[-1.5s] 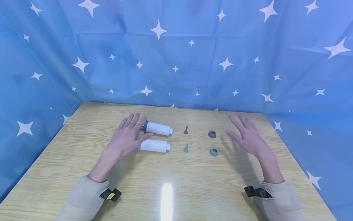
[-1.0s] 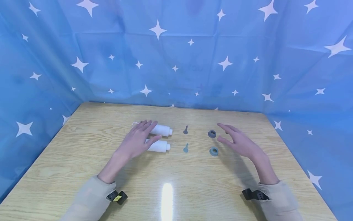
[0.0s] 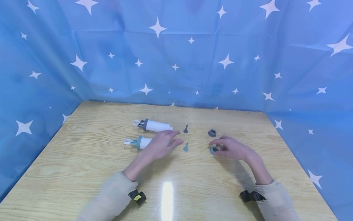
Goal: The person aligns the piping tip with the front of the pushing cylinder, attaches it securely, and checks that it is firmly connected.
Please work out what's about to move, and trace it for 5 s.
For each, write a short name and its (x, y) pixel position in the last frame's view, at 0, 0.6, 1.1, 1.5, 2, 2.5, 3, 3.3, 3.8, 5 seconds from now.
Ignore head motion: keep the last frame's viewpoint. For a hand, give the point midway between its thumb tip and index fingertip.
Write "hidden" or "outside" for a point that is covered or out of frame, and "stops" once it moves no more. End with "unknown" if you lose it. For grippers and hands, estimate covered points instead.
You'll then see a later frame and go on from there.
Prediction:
teal piping tip: (186, 147) (187, 147) (186, 148) (190, 146) (195, 144) (198, 143) (201, 142) (207, 142) stops
teal coupler ring: (213, 150) (214, 151) (213, 150) (211, 143) (207, 138) (206, 139) (203, 140) stops
left hand: (186, 137) (193, 145) (192, 145) (194, 143) (199, 146) (202, 144) (204, 144) (205, 143) (205, 141) (202, 143)
right hand: (217, 150) (218, 153) (218, 151) (216, 144) (212, 140) (211, 141) (209, 143) stops

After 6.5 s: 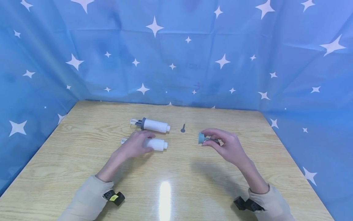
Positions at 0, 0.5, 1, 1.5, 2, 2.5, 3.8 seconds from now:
white piping cylinder with teal cap: (149, 144) (150, 144) (157, 143) (164, 146) (169, 148) stops
teal piping tip: (208, 139) (209, 139) (207, 141) (203, 145) (201, 149) stops
teal coupler ring: (201, 138) (202, 137) (199, 139) (195, 144) (192, 148) stops
left hand: (158, 143) (158, 145) (166, 144) (174, 147) (178, 150) stops
right hand: (207, 139) (209, 139) (206, 141) (201, 147) (197, 150) stops

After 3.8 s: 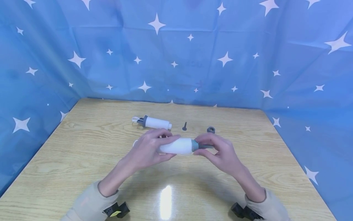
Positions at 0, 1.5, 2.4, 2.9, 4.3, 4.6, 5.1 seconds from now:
white piping cylinder with teal cap: (171, 146) (171, 145) (173, 144) (174, 141) (175, 150) stops
teal coupler ring: (195, 145) (195, 145) (198, 143) (198, 139) (195, 150) stops
left hand: (181, 147) (182, 147) (184, 146) (176, 142) (177, 150) (178, 152) (181, 143)
right hand: (200, 148) (200, 147) (200, 145) (201, 141) (199, 153) (199, 155) (202, 144)

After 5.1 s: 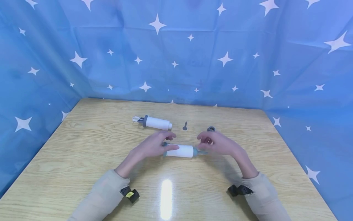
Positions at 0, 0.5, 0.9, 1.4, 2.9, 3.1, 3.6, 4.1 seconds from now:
dark gray coupler ring: (211, 130) (211, 130) (211, 130) (211, 130) (210, 129) (209, 127) (202, 123) (196, 123)
left hand: (181, 142) (185, 134) (187, 127) (190, 123) (197, 126) (197, 124) (194, 126) (191, 128)
right hand: (202, 144) (213, 130) (216, 129) (214, 130) (214, 130) (213, 128) (207, 125) (201, 125)

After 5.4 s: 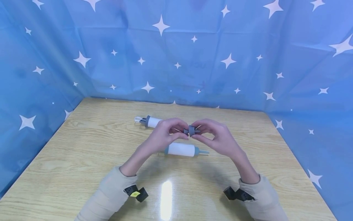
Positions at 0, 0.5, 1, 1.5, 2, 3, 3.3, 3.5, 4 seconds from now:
white piping cylinder with gray cap: (155, 123) (155, 123) (155, 123) (155, 123) (155, 123) (154, 127) (154, 127) (155, 125) (164, 122)
dark gray piping tip: (192, 131) (196, 131) (198, 134) (199, 134) (201, 130) (202, 129) stops
left hand: (193, 134) (192, 129) (191, 132) (191, 133) (180, 123) (161, 127) (159, 127) (160, 125) (169, 123)

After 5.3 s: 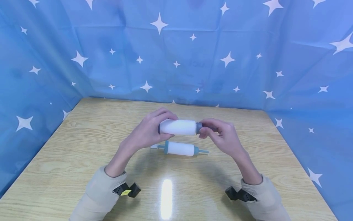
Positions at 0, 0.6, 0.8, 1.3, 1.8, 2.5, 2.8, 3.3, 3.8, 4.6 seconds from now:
white piping cylinder with gray cap: (173, 127) (172, 126) (173, 127) (172, 126) (173, 127) (173, 127) (171, 126) (172, 127) (174, 125) (178, 121)
dark gray coupler ring: (199, 128) (199, 126) (199, 127) (199, 126) (200, 129) (200, 127) (199, 127) (200, 126) (202, 124) (201, 121)
left hand: (179, 128) (179, 127) (179, 129) (178, 127) (180, 129) (180, 128) (178, 127) (179, 128) (181, 127) (176, 121)

